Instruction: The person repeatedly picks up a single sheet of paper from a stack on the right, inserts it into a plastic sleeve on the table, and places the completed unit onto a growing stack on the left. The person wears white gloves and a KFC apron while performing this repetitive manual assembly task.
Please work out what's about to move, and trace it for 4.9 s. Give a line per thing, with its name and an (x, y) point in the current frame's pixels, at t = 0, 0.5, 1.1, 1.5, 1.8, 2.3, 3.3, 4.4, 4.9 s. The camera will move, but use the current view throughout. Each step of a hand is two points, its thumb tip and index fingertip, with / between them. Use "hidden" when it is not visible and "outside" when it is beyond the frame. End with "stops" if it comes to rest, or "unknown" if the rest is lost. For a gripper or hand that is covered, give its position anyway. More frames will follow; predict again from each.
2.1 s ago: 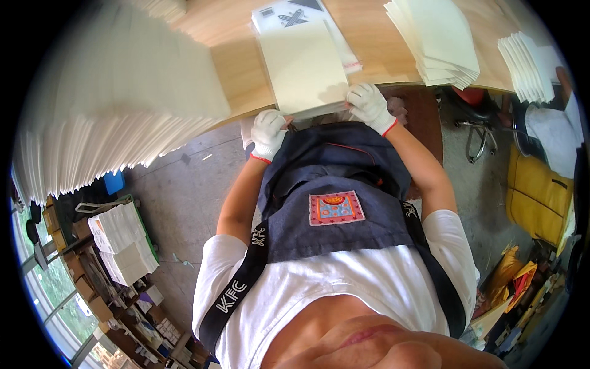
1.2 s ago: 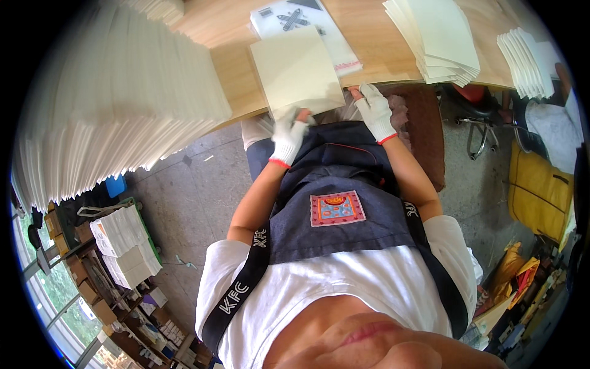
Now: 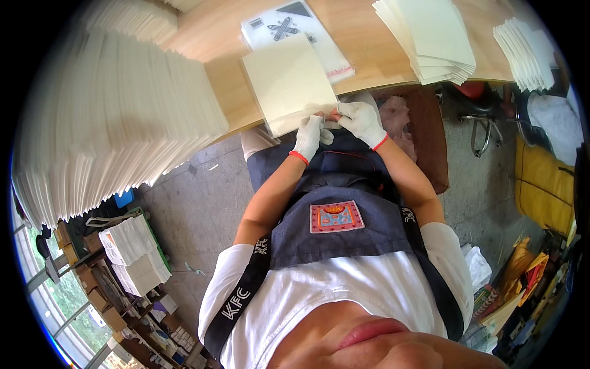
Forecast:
cream paper in clear plastic sleeve: (289, 83) (290, 82) (291, 78) (290, 68) (38, 109) (28, 150) hidden hidden hidden
cream paper sheet: (436, 28) (436, 28) (436, 28) (436, 28) (436, 28) (436, 28) (435, 22) (342, 96) (334, 102)
clear printed plastic sleeve: (295, 31) (295, 31) (295, 31) (295, 31) (295, 31) (295, 31) (295, 31) (290, 45) (281, 52)
left hand: (318, 112)/(324, 117) (311, 112)/(327, 116) (275, 119)/(278, 117) (266, 97)/(266, 110) (34, 233)/(35, 218) (87, 202)/(81, 190) (289, 107)/(290, 97) (271, 76)/(278, 68) (301, 95)/(289, 83)
right hand: (338, 117)/(340, 113) (342, 101)/(347, 98) (319, 119)/(318, 103) (343, 91)/(335, 91) outside (113, 36)/(128, 59) (452, 45)/(445, 43) (379, 133)/(375, 131) (365, 143)/(359, 134)

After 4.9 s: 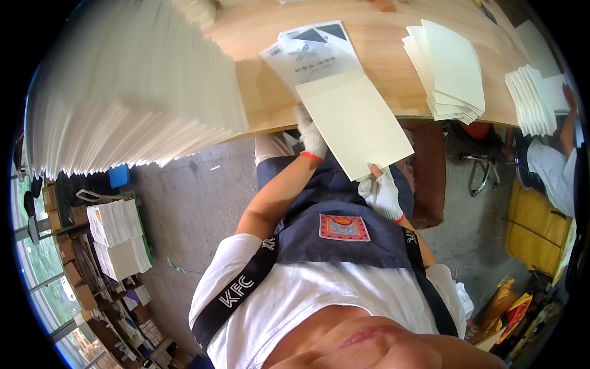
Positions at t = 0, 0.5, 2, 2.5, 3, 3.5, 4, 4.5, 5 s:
cream paper sheet: (355, 123) (330, 108) (313, 93) (308, 85) (270, 31) hidden hidden hidden hidden
clear printed plastic sleeve: (313, 67) (325, 102) (313, 93) (308, 85) (267, 31) (47, 86) hidden hidden hidden
cream paper sheet: (454, 63) (454, 63) (454, 63) (454, 63) (454, 63) (454, 63) (454, 63) (468, 69) (460, 86)
clear printed plastic sleeve: hidden hidden hidden hidden (313, 79) (313, 79) (313, 79) (316, 65) (316, 65)
left hand: (322, 111)/(312, 98) (336, 146)/(340, 143) (294, 137)/(288, 139) (286, 116)/(287, 118) (239, 111)/(227, 109) (37, 151)/(31, 135) (314, 142)/(305, 117) (321, 103)/(319, 82) (315, 103)/(317, 89)
right hand: (376, 166)/(371, 157) (349, 147)/(346, 144) (355, 129)/(358, 123) (336, 127)/(334, 113) (343, 71)/(326, 68) (81, 28)/(86, 35) (396, 74)/(398, 68) (440, 89)/(443, 85) (455, 135)/(452, 137)

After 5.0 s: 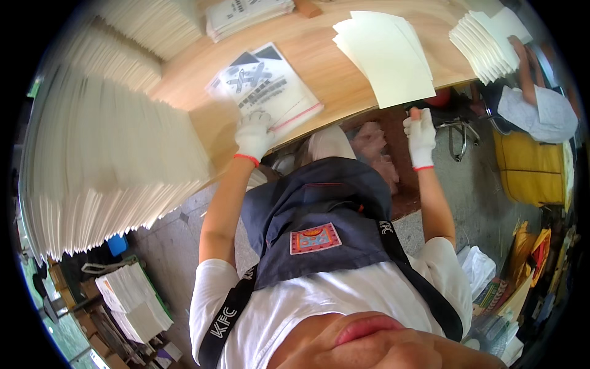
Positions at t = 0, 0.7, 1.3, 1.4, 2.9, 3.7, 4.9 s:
cream paper sheet: (396, 65) (323, 143) (305, 128) (304, 129) (275, 114) (270, 123) (37, 176)
clear printed plastic sleeve: (258, 94) (254, 94) (244, 98) (244, 98) (273, 115) (270, 124) (38, 173)
left hand: (271, 129)/(269, 115) (250, 134)/(253, 124) (252, 133)/(249, 118) (257, 134)/(246, 122) (271, 172)/(275, 171) (257, 162)/(255, 169) (54, 237)/(45, 226)
right hand: (412, 113)/(410, 116) (376, 125)/(367, 118) (345, 143)/(342, 137) (345, 143)/(342, 138) (361, 124)/(359, 126) (319, 131)/(324, 131) (52, 123)/(69, 135)

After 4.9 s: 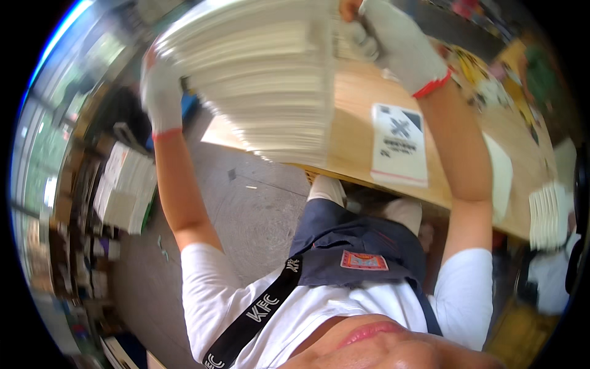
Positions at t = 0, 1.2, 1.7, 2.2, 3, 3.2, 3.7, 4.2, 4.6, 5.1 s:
cream paper sheet: (499, 175) (487, 184) (452, 193) (415, 202) stops
left hand: (162, 66)/(162, 51) (376, 182)/(380, 172) (370, 162)/(379, 157) (372, 160)/(381, 157) (368, 163)/(374, 155) (371, 163)/(375, 158) (368, 169)/(372, 154) (375, 162)/(372, 169) (377, 162)/(376, 168) (372, 165)/(369, 167)
right hand: (330, 9)/(330, 32) (475, 208)/(469, 205) (470, 227)/(469, 219) (425, 235)/(423, 227) (424, 233)/(423, 227) (423, 236)/(421, 227) (422, 235)/(420, 229) (425, 235)/(425, 229) stops

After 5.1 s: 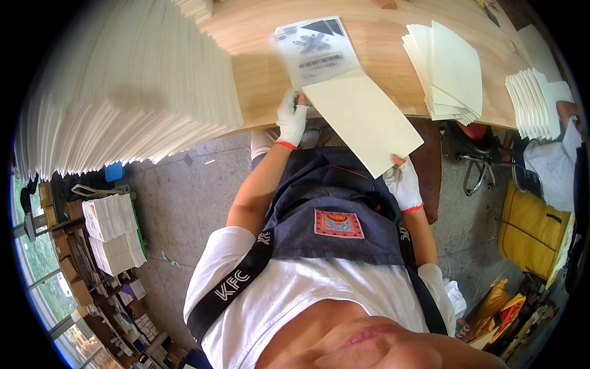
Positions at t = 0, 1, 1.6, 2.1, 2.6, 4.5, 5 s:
cream paper sheet: (364, 122) (348, 127) (328, 81) (329, 78) (321, 87) hidden hidden
clear printed plastic sleeve: (319, 63) (306, 73) (328, 81) (328, 78) (320, 89) hidden hidden
left hand: (302, 96)/(300, 98) (323, 114)/(336, 108) (331, 134)/(336, 134) (302, 133)/(307, 135) (292, 139)/(293, 134) (180, 167)/(180, 159) (281, 138)/(285, 130)
right hand: (396, 157)/(394, 144) (377, 166)/(372, 160) (345, 123)/(338, 121) (314, 139)/(316, 135) (399, 159)/(399, 148) (368, 64)/(371, 61) (443, 84)/(446, 77)

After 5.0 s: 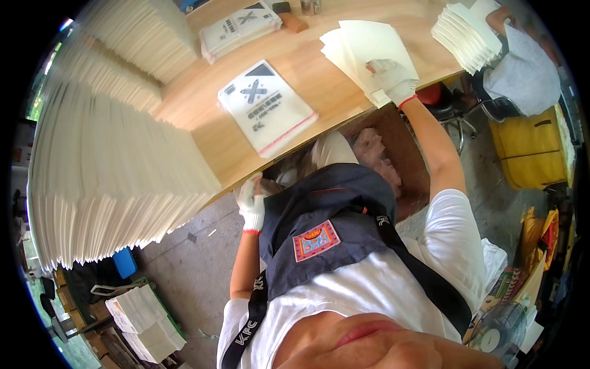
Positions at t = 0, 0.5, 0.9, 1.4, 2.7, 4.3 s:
cream paper sheet: (377, 52) (378, 69) (371, 75) (320, 145) (298, 158) (269, 136)
clear printed plastic sleeve: (266, 108) (264, 109) (264, 109) (263, 108) (264, 123) (268, 139)
left hand: (258, 187)/(258, 179) (266, 145)/(263, 137) (255, 144)/(257, 135) (253, 143)/(259, 135) (276, 168)/(290, 159) (263, 195)/(263, 192)
right hand: (371, 72)/(371, 65) (397, 110)/(388, 117) (398, 108)/(396, 97) (361, 162)/(354, 156) (332, 182)/(328, 184) (387, 151)/(387, 146)

